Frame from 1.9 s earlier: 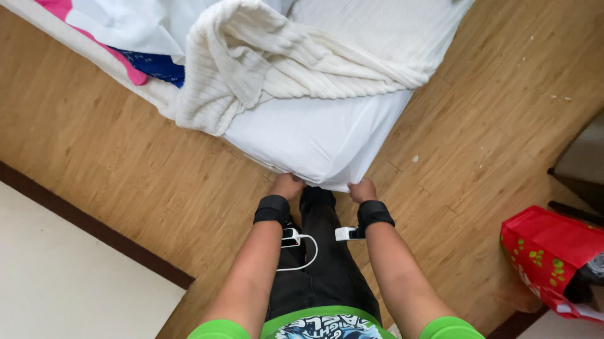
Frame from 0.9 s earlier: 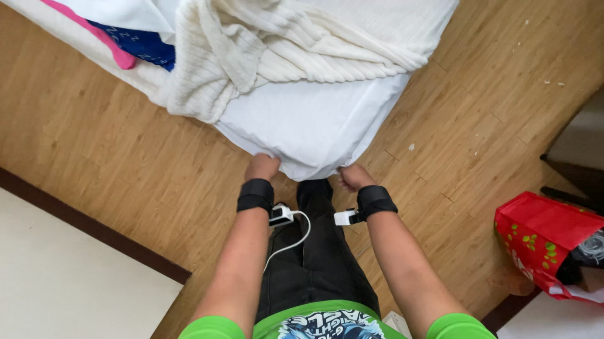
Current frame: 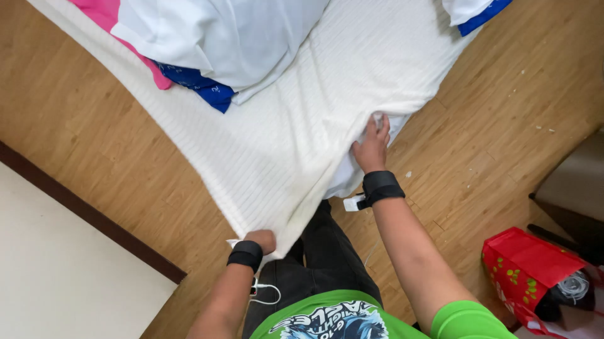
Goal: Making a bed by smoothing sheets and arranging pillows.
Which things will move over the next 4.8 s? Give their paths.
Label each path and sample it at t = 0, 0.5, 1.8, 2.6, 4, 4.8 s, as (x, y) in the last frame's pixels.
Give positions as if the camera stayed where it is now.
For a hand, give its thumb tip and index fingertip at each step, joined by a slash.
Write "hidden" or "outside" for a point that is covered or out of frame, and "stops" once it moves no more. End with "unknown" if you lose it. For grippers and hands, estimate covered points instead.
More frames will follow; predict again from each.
cream ribbed blanket: (307, 118) (321, 115) (324, 104) outside stops
left hand: (272, 238)/(270, 240) (295, 205)/(290, 197) (294, 182)/(292, 183) (223, 212)/(224, 208) outside outside
right hand: (354, 142)/(373, 115) (357, 152)/(357, 144) (334, 189)/(339, 192) (322, 178)/(323, 176) (49, 181)/(51, 170) outside

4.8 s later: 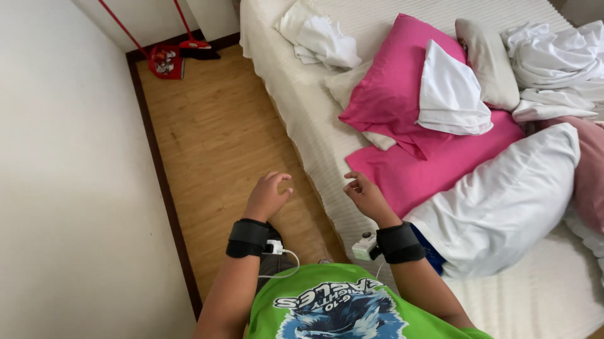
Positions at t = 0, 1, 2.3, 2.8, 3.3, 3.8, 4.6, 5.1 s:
crumpled white cloth: (327, 42) (327, 42) (334, 52) (330, 72) (337, 57) (365, 50) (345, 54) (345, 54)
crumpled cream cloth: (297, 26) (297, 26) (308, 31) (312, 50) (320, 58) (332, 42) (313, 46) (313, 46)
left hand: (291, 190)/(288, 178) (235, 57)/(236, 51) (313, 10)/(322, 7) (304, 26)/(309, 31) (323, 41)/(329, 44) (331, 17)/(334, 16) (300, 25)/(313, 28) (289, 38)/(303, 40)
right hand: (345, 189)/(347, 177) (305, 78)/(322, 66) (330, 42)/(349, 47) (309, 57)/(320, 65) (324, 37)/(328, 40) (365, 43)/(374, 48) (327, 54)/(328, 55) (288, 77)/(292, 79)

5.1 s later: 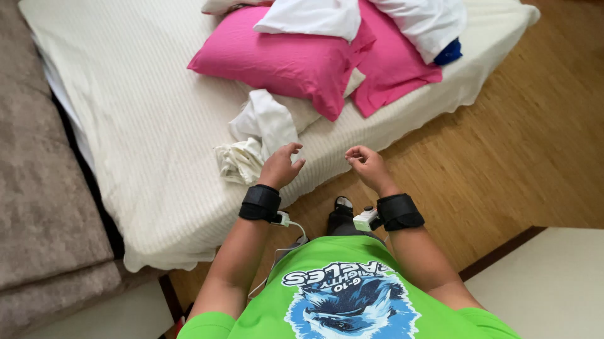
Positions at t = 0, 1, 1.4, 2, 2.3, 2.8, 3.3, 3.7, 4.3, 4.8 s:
bright pink pillow: (283, 58) (283, 58) (283, 58) (275, 62) (281, 56) (280, 52) (279, 60) (284, 78) (278, 66) (266, 56)
white pillowcase: (311, 17) (311, 17) (311, 17) (306, 16) outside (345, 11) stops
left hand: (303, 160)/(299, 146) (333, 86)/(324, 78) (304, 72)/(292, 63) (303, 80)/(271, 81) (310, 78)/(287, 94) (313, 59)/(293, 78) (298, 95)/(296, 99) (298, 139)/(296, 141) (305, 106)/(288, 115) (290, 89)/(269, 85)
right hand: (349, 158)/(347, 155) (373, 78)/(372, 61) (335, 55)/(333, 35) (325, 32)/(324, 22) outside (334, 21)/(338, 15) (338, 40)/(344, 45) (349, 63)/(351, 70) (339, 64)/(331, 67) (334, 69)/(321, 65)

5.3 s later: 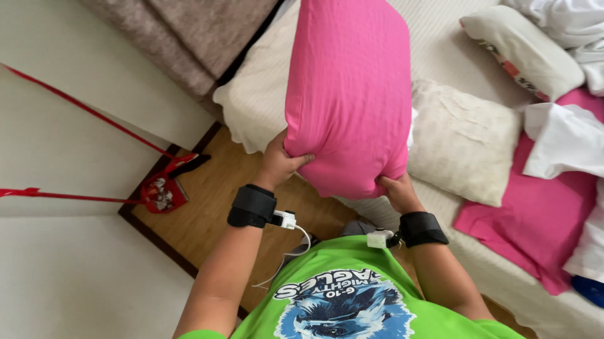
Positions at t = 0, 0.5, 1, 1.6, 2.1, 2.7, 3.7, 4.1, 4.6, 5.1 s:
bright pink pillow: (351, 94) (277, 88) (286, 37) (276, 43) (272, 42) (313, 38) stops
left hand: (314, 156)/(307, 128) (238, 137)/(229, 110) (234, 50)/(231, 27) (217, 43)/(201, 26) (192, 45)/(193, 44) (193, 60)/(196, 47) (357, 204)/(366, 200) (411, 222)/(419, 217) (489, 228)/(497, 223) (542, 206)/(549, 198)
right hand: (379, 177)/(378, 158) (301, 158)/(300, 145) (282, 97)/(282, 93) (268, 91)/(285, 88) (254, 84)/(264, 83) (250, 106)/(265, 103) (378, 268)/(396, 273) (423, 337)/outside (493, 320)/(520, 331) (585, 268)/outside

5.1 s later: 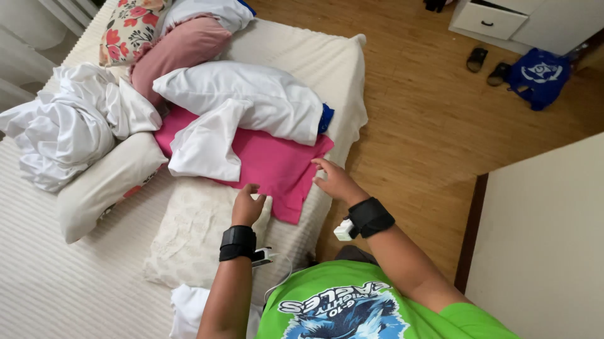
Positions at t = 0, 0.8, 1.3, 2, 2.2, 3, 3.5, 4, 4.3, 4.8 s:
bright pink pillow: (264, 162) (265, 165) (265, 164) (260, 158) (258, 159) (277, 186) (291, 229) (269, 228) (237, 280) outside
left hand: (264, 195)/(256, 187) (259, 185)/(244, 189) (256, 181)/(245, 207) (255, 178)/(259, 194) (258, 174)/(253, 176) (277, 220)/(272, 210) (306, 283)/(288, 276) (316, 290)/(282, 283) outside outside
right hand: (312, 179)/(312, 160) (280, 144)/(276, 129) (281, 134)/(283, 136) (280, 131)/(286, 128) (285, 137)/(290, 134) (326, 159)/(323, 177) (346, 214)/(337, 215) (332, 228)/(318, 224) (310, 279)/(296, 271) outside

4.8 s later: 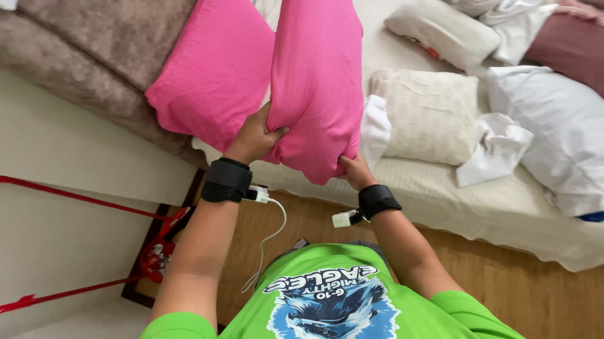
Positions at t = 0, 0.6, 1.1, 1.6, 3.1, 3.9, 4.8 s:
bright pink pillow: (319, 85) (270, 72) (323, 74) (354, 61) (299, 89) stops
crumpled cream cloth: (335, 132) (335, 132) (335, 132) (335, 132) (335, 132) (335, 132) (339, 145)
left hand: (288, 129)/(286, 98) (243, 104)/(241, 87) (303, 110)/(312, 98) (286, 89)/(283, 75) (264, 134)/(261, 120) (347, 136)/(349, 120) (354, 155)/(353, 147)
right hand: (338, 154)/(336, 145) (284, 141)/(283, 133) (346, 121)/(358, 116) (345, 120)/(355, 116) (324, 163)/(339, 161) (384, 156)/(398, 154) (380, 146)/(378, 144)

